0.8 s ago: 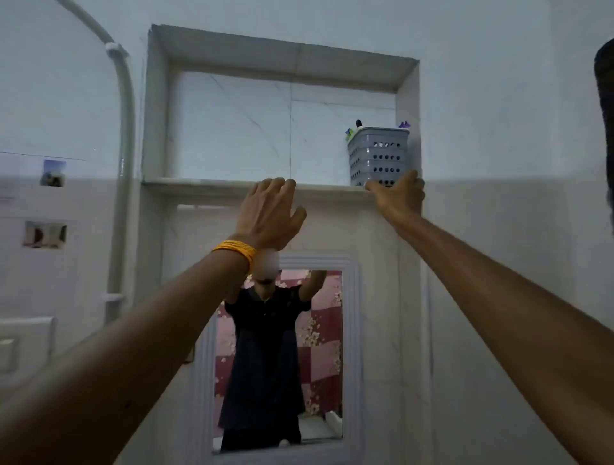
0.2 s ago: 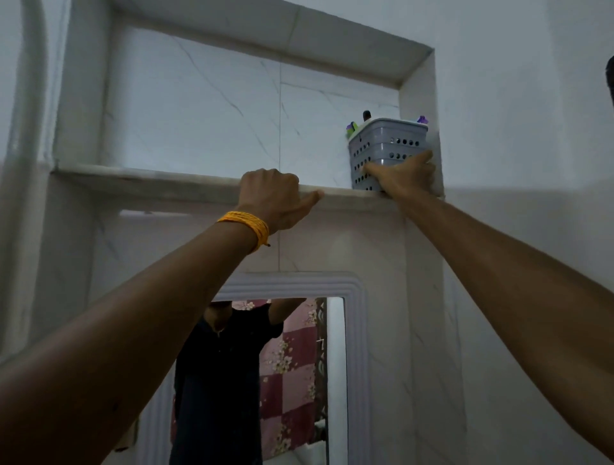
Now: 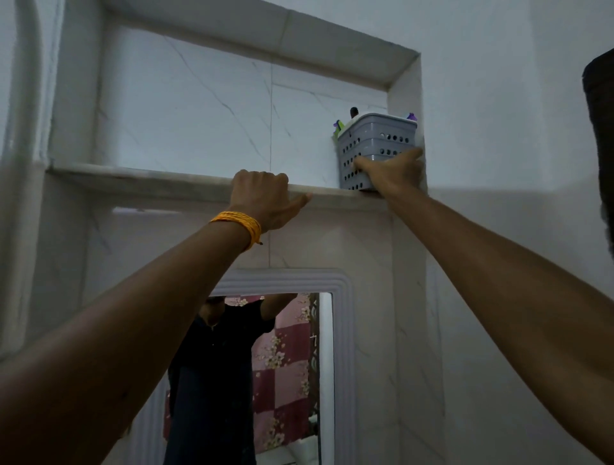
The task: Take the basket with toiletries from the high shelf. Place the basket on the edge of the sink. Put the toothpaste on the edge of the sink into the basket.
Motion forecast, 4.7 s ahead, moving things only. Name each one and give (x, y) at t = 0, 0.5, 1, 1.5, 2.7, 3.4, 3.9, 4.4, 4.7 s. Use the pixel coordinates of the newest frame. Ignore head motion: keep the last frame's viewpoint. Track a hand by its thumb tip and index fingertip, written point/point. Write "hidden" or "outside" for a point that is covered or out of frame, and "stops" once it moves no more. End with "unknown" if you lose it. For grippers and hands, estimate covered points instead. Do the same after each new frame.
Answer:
grey perforated toiletry basket: (376, 151) (411, 197) outside outside outside outside outside outside outside
left hand: (307, 193)/(273, 193) (302, 282)/(282, 255) outside outside outside outside outside outside outside
right hand: (350, 160)/(404, 154) (376, 215)/(434, 192) outside outside outside outside outside outside outside

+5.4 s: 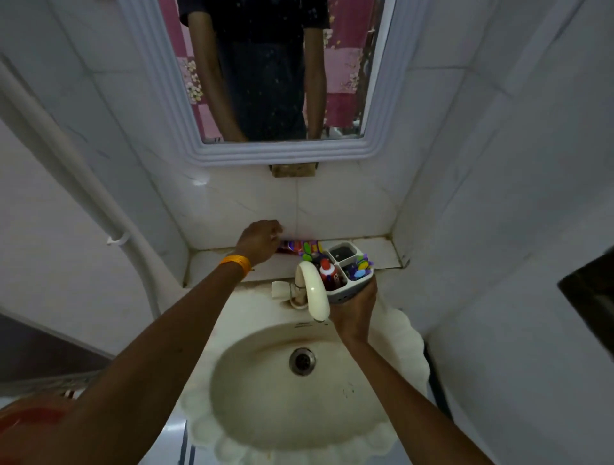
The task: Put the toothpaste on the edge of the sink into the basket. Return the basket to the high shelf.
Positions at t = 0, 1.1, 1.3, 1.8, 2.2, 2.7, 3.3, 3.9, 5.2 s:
grey perforated toiletry basket: (345, 273) (344, 276) (344, 274) (345, 277) (348, 282) (348, 281) (351, 281) (384, 208) hidden
purple and red toothpaste tube with white cap: (296, 246) (295, 199) (325, 212) (338, 229) (345, 239) (349, 256) (354, 255) (354, 255) hidden
left hand: (277, 240)/(279, 233) (278, 190)/(280, 180) (311, 199)/(318, 188) (328, 213)/(340, 205) (332, 220)/(345, 216) (345, 249)/(356, 246) (359, 239)/(359, 234) (313, 129)/(314, 124) unknown
right hand: (311, 299)/(361, 269) (313, 294)/(362, 269) (311, 294)/(359, 268) (312, 297)/(364, 270) (315, 303)/(365, 274) (316, 299)/(364, 275) (319, 304)/(366, 277) (351, 234)/(405, 200) unknown

